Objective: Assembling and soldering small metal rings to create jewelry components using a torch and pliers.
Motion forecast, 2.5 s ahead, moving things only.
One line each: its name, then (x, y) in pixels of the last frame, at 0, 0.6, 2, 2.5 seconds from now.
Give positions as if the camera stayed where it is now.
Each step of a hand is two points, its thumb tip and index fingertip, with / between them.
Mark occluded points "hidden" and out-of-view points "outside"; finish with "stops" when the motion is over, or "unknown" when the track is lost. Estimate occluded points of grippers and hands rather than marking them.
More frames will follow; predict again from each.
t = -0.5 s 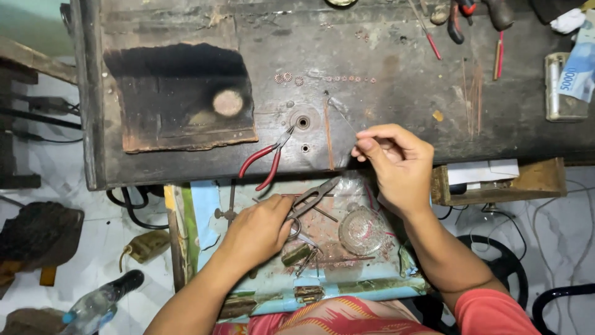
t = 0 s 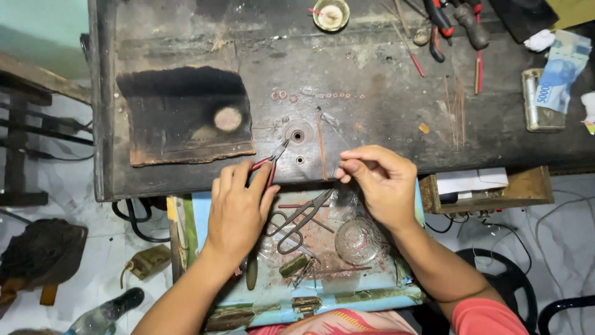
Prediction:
red-handled pliers: (271, 161) (319, 201) (296, 191) (283, 178)
small copper ring: (340, 159) (334, 171) (367, 134) (370, 99)
left hand: (276, 188)/(266, 166) (315, 203)/(333, 203) (287, 187)/(303, 201) (273, 173)/(290, 190)
right hand: (343, 158)/(341, 155) (338, 171)/(336, 165) (370, 139)/(370, 130) (370, 109)/(371, 95)

